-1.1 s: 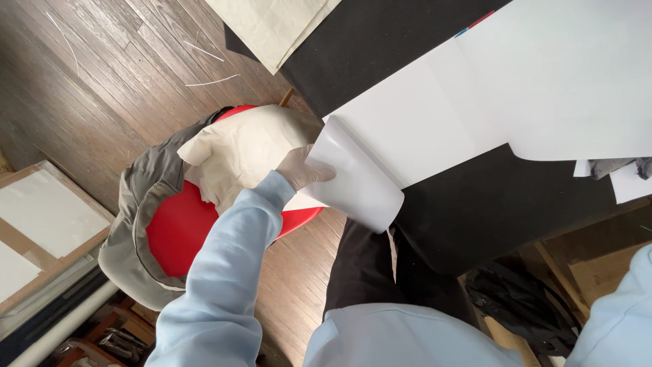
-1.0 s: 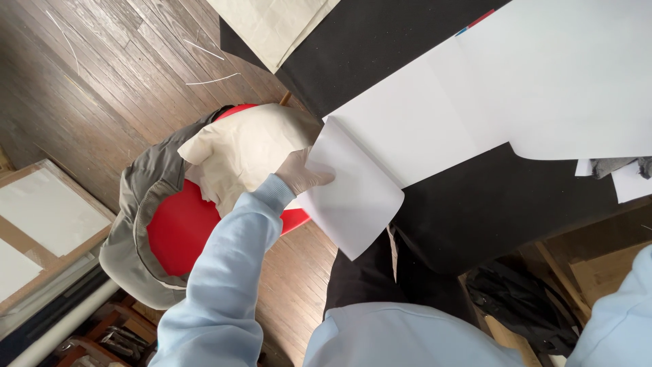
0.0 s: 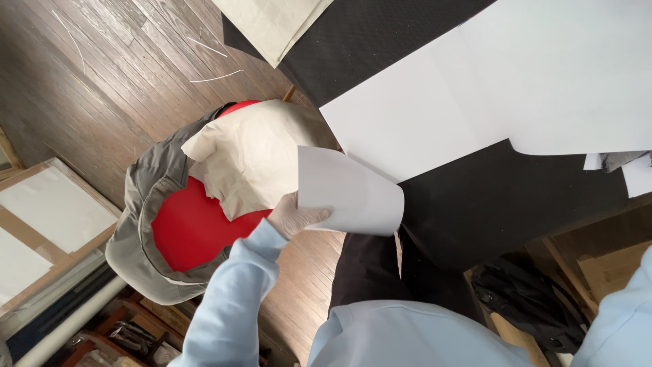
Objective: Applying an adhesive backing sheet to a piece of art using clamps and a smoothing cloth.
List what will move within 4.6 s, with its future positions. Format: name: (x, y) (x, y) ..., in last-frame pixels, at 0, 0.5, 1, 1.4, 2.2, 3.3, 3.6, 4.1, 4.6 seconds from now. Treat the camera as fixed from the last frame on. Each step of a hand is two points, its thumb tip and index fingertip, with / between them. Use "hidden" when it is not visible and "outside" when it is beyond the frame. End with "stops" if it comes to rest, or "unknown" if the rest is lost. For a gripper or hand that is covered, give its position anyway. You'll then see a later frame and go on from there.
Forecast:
glossy white backing sheet: (348, 192) (348, 223) (332, 229) outside (609, 6) outside outside outside (606, 39)
left hand: (327, 212)/(328, 199) (333, 249)/(334, 234) (288, 259)/(294, 241) unknown

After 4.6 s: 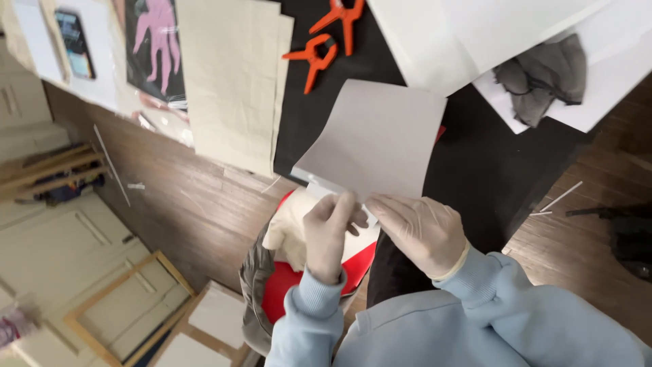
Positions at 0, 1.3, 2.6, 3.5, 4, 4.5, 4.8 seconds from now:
glossy white backing sheet: (375, 143) (364, 152) (356, 152) stops
dark gray cloth: (542, 77) (542, 77) (414, 104) (392, 148) (375, 117) (363, 128) (350, 137)
left hand: (350, 195)/(357, 208) (351, 192)/(358, 205) (349, 196)/(356, 203) (347, 197)/(353, 206) (345, 200)/(351, 211) (342, 203)/(349, 212) (339, 205)/(345, 215)
right hand: (382, 216)/(375, 199) (405, 133)/(402, 118) (430, 118)/(415, 100) (412, 151)/(392, 143) (395, 135)/(371, 120) (384, 142)/(360, 128) (373, 147)/(348, 136)

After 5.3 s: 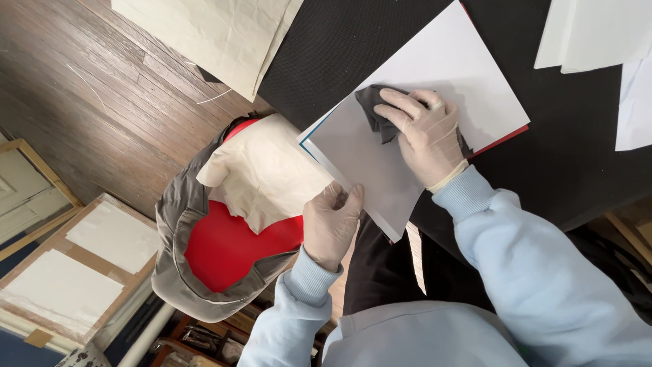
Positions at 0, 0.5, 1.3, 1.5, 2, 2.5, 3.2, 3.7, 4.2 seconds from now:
glossy white backing sheet: (407, 120) (411, 117) (408, 124) (408, 123) (407, 122) (409, 118) (393, 130) (407, 111) (410, 104)
dark gray cloth: (381, 110) (369, 141) (501, 169) (509, 167) (479, 96) (422, 135) (463, 132) (470, 59) (418, 53)
left hand: (360, 187)/(358, 203) (356, 186)/(353, 200) (352, 187)/(350, 200) (349, 188)/(348, 198) (350, 188)/(349, 193) (349, 186)/(347, 198) (339, 187)/(337, 194) (350, 173)/(350, 179) (349, 167)/(351, 175)
right hand: (406, 128)/(380, 110) (401, 152)/(374, 136) (514, 162)/(527, 115) (532, 159)/(536, 118) (486, 129)/(475, 103) (440, 155)/(417, 137) (478, 132)/(478, 110) (491, 74)/(487, 43) (446, 84)/(426, 55)

